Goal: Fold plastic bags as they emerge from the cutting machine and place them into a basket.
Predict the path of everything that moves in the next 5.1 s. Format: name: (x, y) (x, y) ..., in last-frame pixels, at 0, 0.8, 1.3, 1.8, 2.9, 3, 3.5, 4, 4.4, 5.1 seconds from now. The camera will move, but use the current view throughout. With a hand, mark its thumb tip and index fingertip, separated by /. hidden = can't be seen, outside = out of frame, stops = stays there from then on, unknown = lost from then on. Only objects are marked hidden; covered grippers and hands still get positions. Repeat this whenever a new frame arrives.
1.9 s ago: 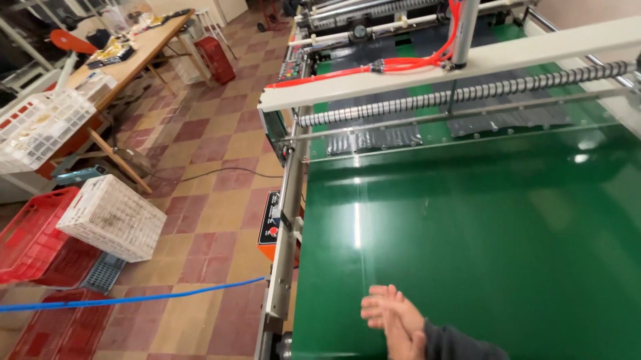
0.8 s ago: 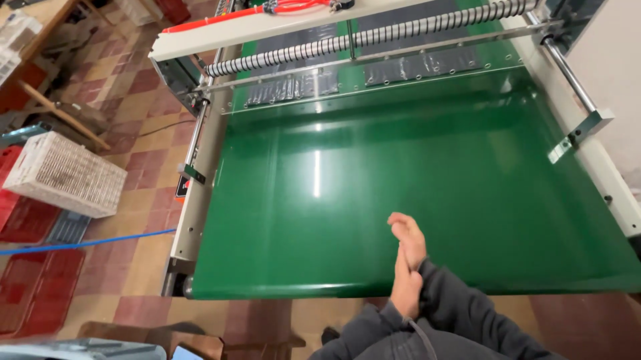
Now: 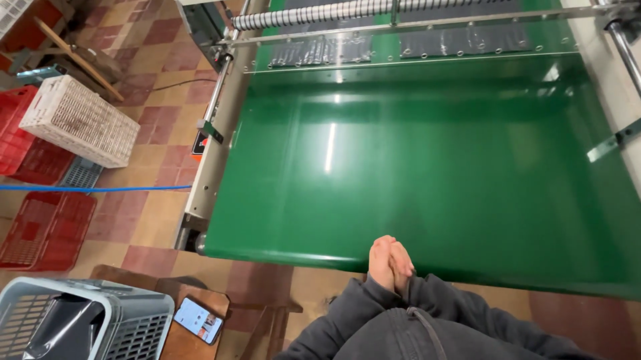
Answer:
left hand: (382, 238)/(401, 272) (339, 241)/(334, 237) (322, 232)/(311, 231) (369, 269)/(364, 274) (391, 244)/(378, 217) (359, 232)/(347, 214) (340, 237)/(329, 229) stops
right hand: (381, 246)/(379, 228) (326, 273)/(319, 259) (316, 274)/(311, 261) (329, 252)/(318, 249) (459, 246)/(429, 246) (468, 258)/(462, 249) (500, 284)/(523, 255) (500, 286)/(519, 256) stops

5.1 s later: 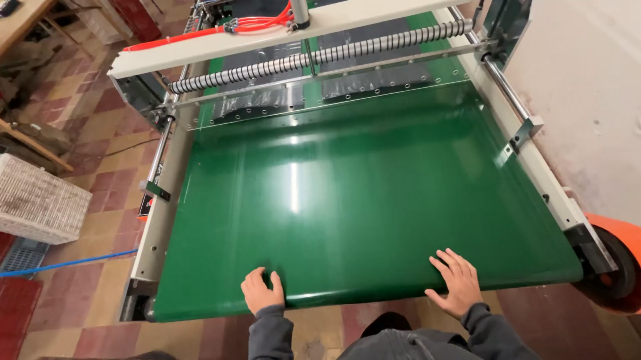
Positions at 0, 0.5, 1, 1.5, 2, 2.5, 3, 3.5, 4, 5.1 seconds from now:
left hand: (272, 271)/(262, 267) (271, 269)/(262, 266) (271, 269)/(265, 266) (271, 268)/(265, 265) (270, 269)/(264, 267) (270, 270)/(265, 268) (270, 269)/(266, 268) (270, 269)/(266, 268) (270, 268)/(265, 267) (279, 305)/(275, 301)
right hand: (426, 288)/(431, 257) (424, 286)/(429, 255) (422, 285)/(429, 253) (423, 285)/(428, 254) (423, 285)/(428, 254) (423, 286)/(427, 254) (422, 285)/(427, 254) (422, 284)/(427, 254) (421, 286)/(427, 255) (399, 306)/(401, 264)

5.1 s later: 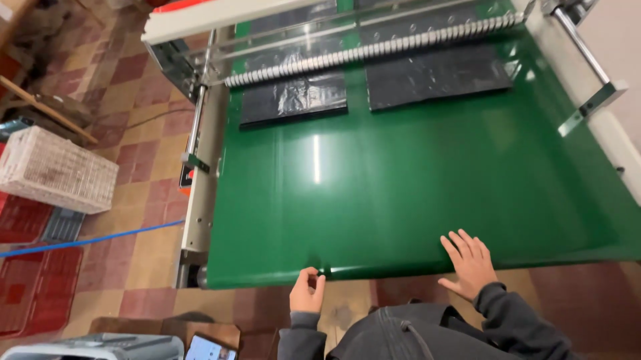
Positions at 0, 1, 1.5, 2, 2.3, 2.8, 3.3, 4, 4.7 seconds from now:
narrow black plastic bag stack: (294, 92) (292, 186) (296, 144) (290, 136) (299, 139) (309, 165) (320, 174) (326, 170) (326, 195)
wide black plastic bag stack: (436, 68) (463, 172) (459, 135) (467, 127) stops
left hand: (322, 278)/(317, 274) (268, 309)/(274, 304) (258, 97)/(272, 102) (231, 194)/(216, 197) (230, 202)/(227, 203) (238, 225)/(240, 234) (252, 230)/(242, 226) (333, 162)/(328, 151) (246, 161)/(270, 166)
right hand: (440, 280)/(444, 239) (536, 305)/(523, 295) (455, 92)/(458, 88) (346, 168)/(348, 171) (364, 183)/(368, 175) (382, 191)/(388, 189) (386, 178)/(395, 174) (359, 111)/(366, 100) (396, 215)/(379, 208)

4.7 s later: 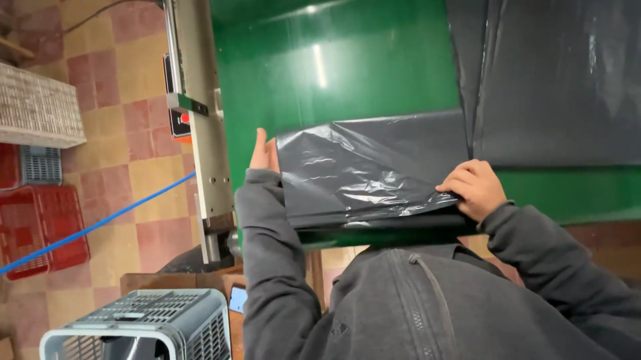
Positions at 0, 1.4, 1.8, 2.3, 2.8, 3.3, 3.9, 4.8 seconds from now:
narrow black plastic bag stack: (373, 170) (343, 163) (373, 186) (348, 184) (354, 174) stops
wide black plastic bag stack: (556, 80) (556, 80) (556, 80) (556, 80) (551, 77) (567, 71) (546, 64) (552, 117)
left hand: (263, 127)/(293, 128) (318, 228)/(300, 194) (346, 188)/(354, 208) (310, 183)/(299, 173) (464, 150)/(441, 144) (461, 128)/(449, 134) (462, 112)/(451, 105) (443, 87)/(417, 85)
right hand: (458, 190)/(440, 186) (365, 157)/(365, 126) (376, 238)/(370, 230) (515, 174)/(516, 168) (631, 149)/(633, 143) outside outside outside

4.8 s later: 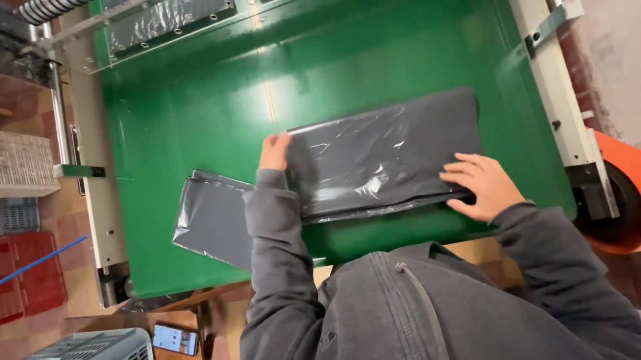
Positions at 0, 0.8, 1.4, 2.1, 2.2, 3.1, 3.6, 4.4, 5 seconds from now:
narrow black plastic bag stack: (213, 220) (213, 220) (213, 220) (213, 220) (213, 220) (276, 217) (138, 340) hidden hidden
wide black plastic bag stack: (383, 155) (392, 146) (445, 164) (355, 189) (291, 204) (265, 219) (119, 353) outside hidden
left hand: (293, 135)/(280, 131) (356, 212)/(349, 216) (391, 159)/(380, 164) (296, 224)/(284, 220) (232, 227)/(223, 223) (236, 202)/(227, 196) outside outside (209, 285)/(229, 279)
right hand: (447, 196)/(440, 175) (373, 213)/(361, 183) (486, 185)/(479, 184) (399, 189)/(401, 165) (347, 211)/(348, 196) (291, 195)/(280, 169) (173, 296)/(172, 278) outside (394, 248)/(381, 246)

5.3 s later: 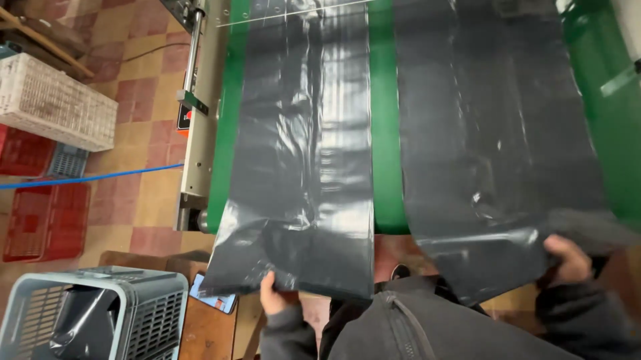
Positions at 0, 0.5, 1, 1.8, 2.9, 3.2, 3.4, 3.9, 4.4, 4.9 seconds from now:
narrow black plastic bag stack: (301, 155) (301, 117) (325, 85) (318, 103) (328, 140) (330, 148) (337, 166) (330, 163) (337, 138) (337, 138)
wide black plastic bag stack: (496, 145) (524, 141) (524, 141) (524, 141) (524, 141) (524, 141) (524, 141) (524, 141) (474, 137) (465, 121)
left hand: (272, 272)/(280, 258) (245, 129)/(253, 128) (258, 124)/(246, 130) (306, 130)/(292, 110) (275, 171)/(265, 154) (299, 218)/(296, 214) (314, 180)/(317, 189) (293, 157)/(284, 157) (415, 183)/(404, 188) (416, 136)/(409, 141)
right hand: (542, 240)/(540, 235) (368, 217)/(361, 186) (378, 108)/(388, 107) (364, 50)/(369, 22) (371, 184)/(364, 167) (304, 205)/(298, 184) (340, 216)/(345, 216) (456, 174)/(455, 166) (583, 206)/(587, 212) (568, 44)/(572, 44)

